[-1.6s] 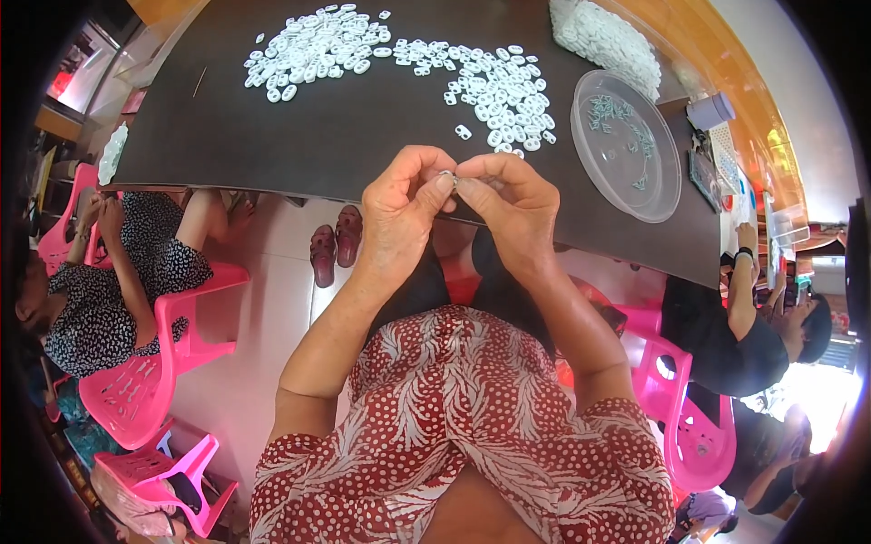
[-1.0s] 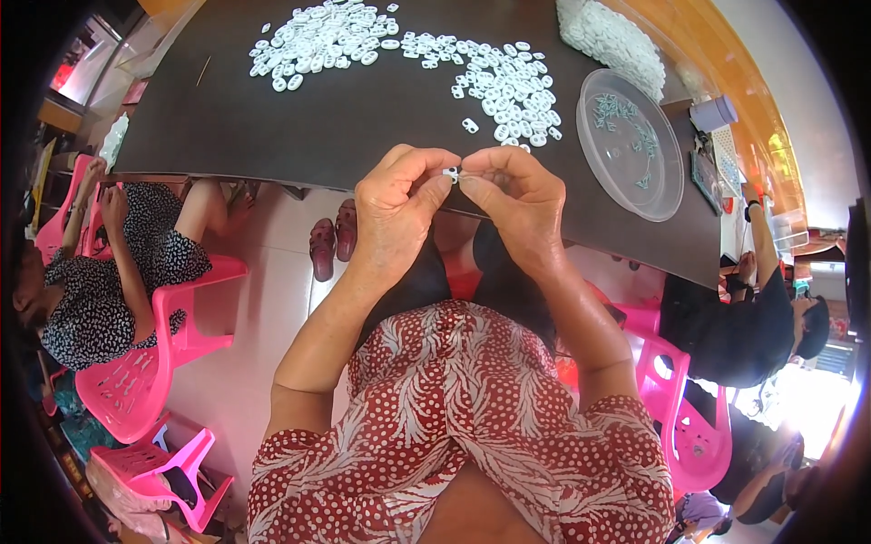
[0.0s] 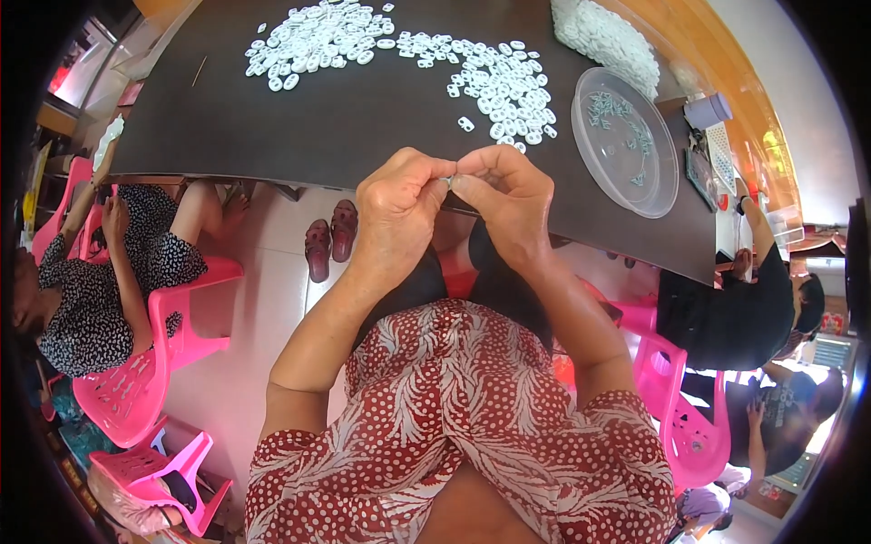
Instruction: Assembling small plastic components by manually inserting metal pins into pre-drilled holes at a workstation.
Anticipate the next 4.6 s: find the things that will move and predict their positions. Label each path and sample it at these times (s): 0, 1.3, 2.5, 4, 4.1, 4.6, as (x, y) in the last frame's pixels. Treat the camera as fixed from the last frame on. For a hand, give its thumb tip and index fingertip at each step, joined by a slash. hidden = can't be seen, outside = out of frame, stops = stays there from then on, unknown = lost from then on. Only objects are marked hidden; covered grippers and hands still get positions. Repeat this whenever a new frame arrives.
small white plastic insert: (446, 181) (445, 161) (460, 172) (464, 187) stops
thin metal pin: (452, 181) (457, 161) (470, 171) hidden hidden hidden
white oval two-hole shell: hidden (522, 157) (481, 162) (466, 176) (468, 179) (463, 183)
left hand: (441, 183)/(450, 170) (446, 170)/(452, 147) (460, 180)/(466, 161) (454, 179)/(457, 159) (454, 183)/(457, 162) (451, 187)/(457, 164)
right hand: (460, 179)/(463, 170) (523, 164)/(521, 150) (491, 172)/(484, 154) (470, 196)/(473, 167) (470, 198)/(478, 167) (465, 202)/(476, 165)

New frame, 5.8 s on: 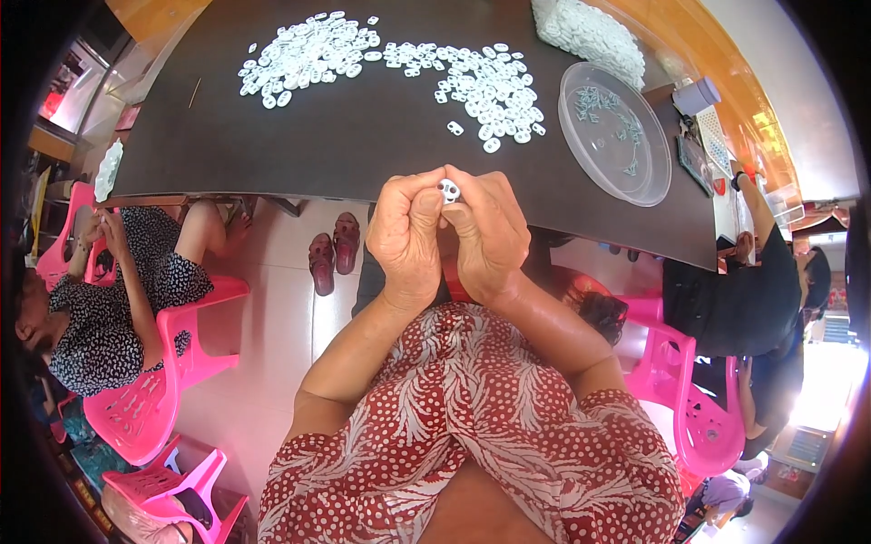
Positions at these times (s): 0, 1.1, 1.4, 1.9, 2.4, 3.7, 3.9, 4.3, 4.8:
white oval two-hole shell: (449, 190) (603, 55) hidden hidden hidden hidden hidden hidden hidden
left hand: (435, 192)/(438, 176) (428, 138)/(434, 125) (445, 129)/(451, 126) (442, 131)/(439, 123) (444, 144)/(452, 133) (449, 147)/(455, 138) (440, 150)/(445, 141) (435, 147)/(443, 136) (436, 144)/(440, 131)
right hand: (447, 205)/(455, 172) (600, 78)/(597, 63) (642, 7)/(636, 3) (631, 17)/(626, 11) (605, 71)/(602, 67) (673, 0)/outside (652, 34)/(652, 26) (598, 128)/(602, 124) (599, 133)/(599, 136)

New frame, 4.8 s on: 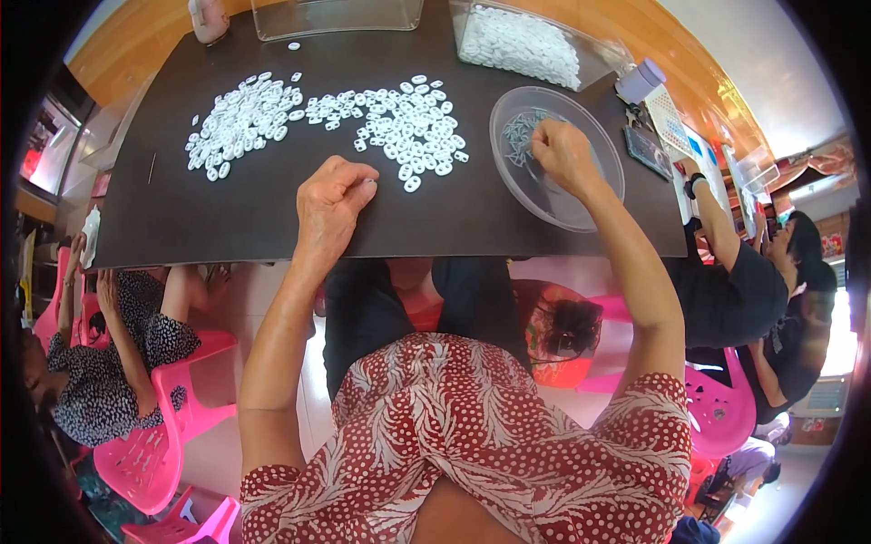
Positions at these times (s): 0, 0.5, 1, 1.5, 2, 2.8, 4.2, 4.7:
small white plastic insert: (369, 181) (407, 194) (421, 204) (402, 218) (400, 222) (402, 224) (375, 211) (375, 211)
thin metal pin: hidden hidden (430, 206) (414, 220) (412, 223) (412, 226) (388, 211) (387, 211)
left hand: (367, 187)/(369, 174) (414, 196)/(417, 191) (423, 203)/(429, 198) (403, 219)/(409, 213) (404, 222)/(408, 219) (406, 225)/(410, 221) (377, 212)/(383, 204) (376, 211)/(381, 206)
right hand: (539, 140)/(541, 143) (515, 168)/(513, 169) (443, 207)/(445, 202) (427, 222)/(427, 219) (425, 225)/(425, 221) (425, 228)/(425, 225) (417, 182)/(434, 182) (421, 181)/(429, 178)

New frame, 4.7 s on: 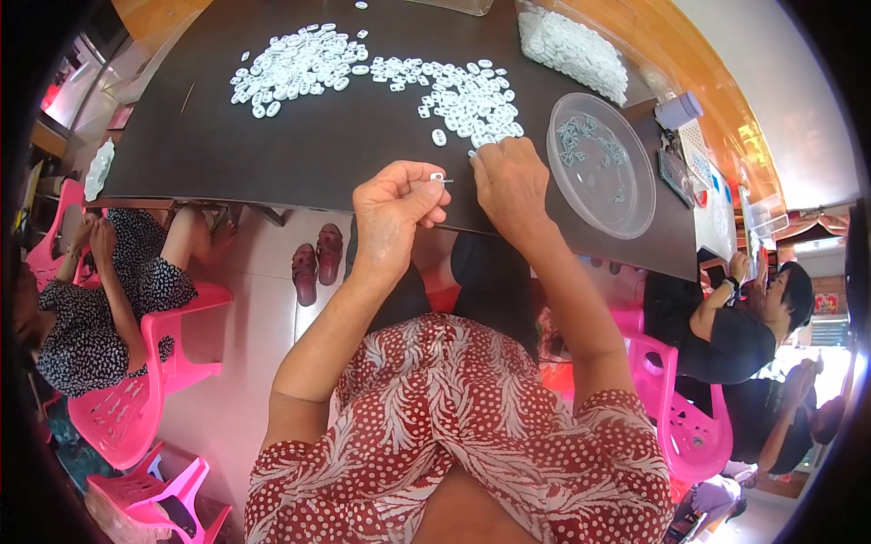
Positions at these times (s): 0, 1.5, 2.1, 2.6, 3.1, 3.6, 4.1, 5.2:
small white plastic insert: (437, 178) (434, 185) (433, 188) (435, 189) (449, 196) (453, 198) (484, 210) hidden
white oval two-hole shell: (472, 155) (460, 183) (454, 184) (446, 188) (445, 186) (452, 189) (484, 202) (498, 208)
left hand: (437, 179)/(441, 175) (434, 186)/(439, 177) (434, 191)/(438, 182) (437, 195)/(440, 181) (442, 191)/(445, 179) (440, 185)/(444, 178) (475, 203)/(479, 181) (484, 203)/(488, 194)
right hand: (477, 160)/(485, 159) (468, 181)/(459, 168) (461, 187)/(454, 171) (457, 187)/(453, 180) (460, 189)/(455, 183) (454, 206)/(466, 182) (479, 219)/(500, 195) (492, 215)/(521, 200)

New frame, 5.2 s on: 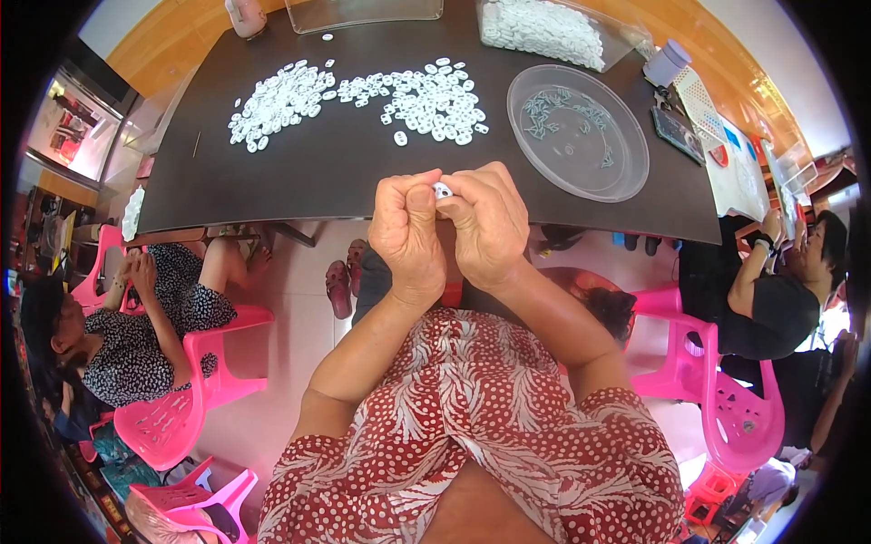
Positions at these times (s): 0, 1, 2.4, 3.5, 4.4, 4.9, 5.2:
small white plastic insert: hidden hidden (405, 180) (433, 173) (420, 184) (416, 190) (392, 174)
thin metal pin: hidden hidden hidden (443, 178) (432, 188) (421, 191) (402, 175)
left hand: (423, 187)/(432, 179) (377, 125)/(377, 115) (413, 180)/(410, 173) (431, 173)/(434, 168) (421, 185)/(424, 180) (414, 192)/(415, 188) (391, 175)/(394, 172)
right hand: (439, 198)/(454, 177) outside (566, 142)/(564, 140) (460, 184)/(452, 174) (443, 192)/(438, 175) (425, 188)/(427, 181) (421, 160)/(417, 155)

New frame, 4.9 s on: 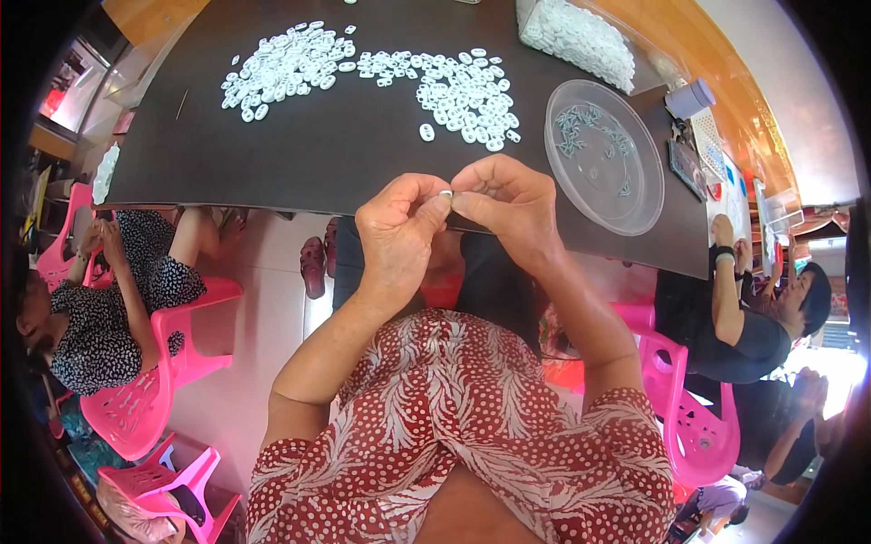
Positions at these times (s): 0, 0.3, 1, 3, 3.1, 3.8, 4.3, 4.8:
small white plastic insert: (446, 194) (421, 171) (393, 164) (398, 172) (398, 173) (412, 184) (418, 191) (415, 192)
thin metal pin: (453, 197) (432, 174) (404, 167) (406, 171) hidden hidden hidden hidden
white oval two-hole shell: (427, 132) (427, 132) (420, 142) (413, 159) (410, 165) (409, 173) (418, 181) (413, 181)
left hand: (444, 196)/(446, 192) (419, 172)/(422, 168) (391, 167)/(393, 157) (400, 174)/(400, 167) (402, 175)/(401, 166) (399, 173)/(403, 161) (406, 181)/(412, 165) (401, 186)/(402, 169)
right hand: (459, 195)/(461, 186) (454, 161)/(451, 154) (434, 140)/(426, 130) (422, 163)/(418, 153) (422, 166)/(417, 158) (418, 195)/(415, 165) (422, 197)/(426, 169) (413, 204)/(422, 170)

